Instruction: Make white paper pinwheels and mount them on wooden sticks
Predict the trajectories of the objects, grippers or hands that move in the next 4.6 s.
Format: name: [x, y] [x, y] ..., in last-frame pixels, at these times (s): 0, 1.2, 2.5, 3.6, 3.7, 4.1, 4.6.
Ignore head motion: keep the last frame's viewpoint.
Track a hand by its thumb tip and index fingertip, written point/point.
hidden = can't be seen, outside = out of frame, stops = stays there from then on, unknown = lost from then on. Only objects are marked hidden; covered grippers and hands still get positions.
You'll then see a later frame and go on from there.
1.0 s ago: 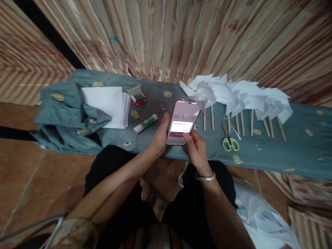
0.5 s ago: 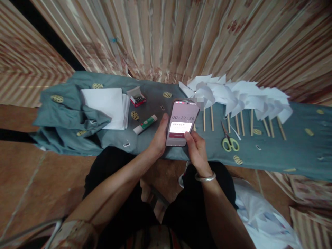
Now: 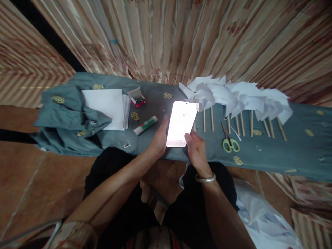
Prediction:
smartphone: [182, 124] [182, 125] [182, 126] [182, 128] [182, 127] [182, 128] [188, 136]
left hand: [167, 115]/[179, 114] [170, 117]/[182, 118] [171, 117]/[182, 122] [172, 117]/[184, 123] [172, 117]/[183, 123] [173, 118]/[184, 123] [180, 124]/[189, 132]
right hand: [186, 134]/[180, 135] [183, 137]/[180, 127] [182, 135]/[179, 126] [185, 135]/[179, 129] [185, 135]/[180, 129] [188, 134]/[181, 130] [203, 133]/[196, 128]

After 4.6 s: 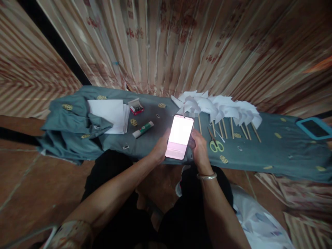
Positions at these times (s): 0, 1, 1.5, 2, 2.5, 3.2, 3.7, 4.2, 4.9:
smartphone: [179, 137] [185, 141] [185, 141] [186, 142] [186, 141] [179, 134] stops
left hand: [172, 126]/[180, 134] [177, 131]/[185, 136] [176, 132]/[185, 136] [176, 132]/[185, 136] [176, 132]/[184, 134] [169, 125]/[180, 127] stops
right hand: [191, 133]/[186, 130] [198, 134]/[193, 133] [197, 133]/[193, 132] [197, 133]/[191, 132] [197, 133]/[192, 134] [184, 140]/[178, 136] stops

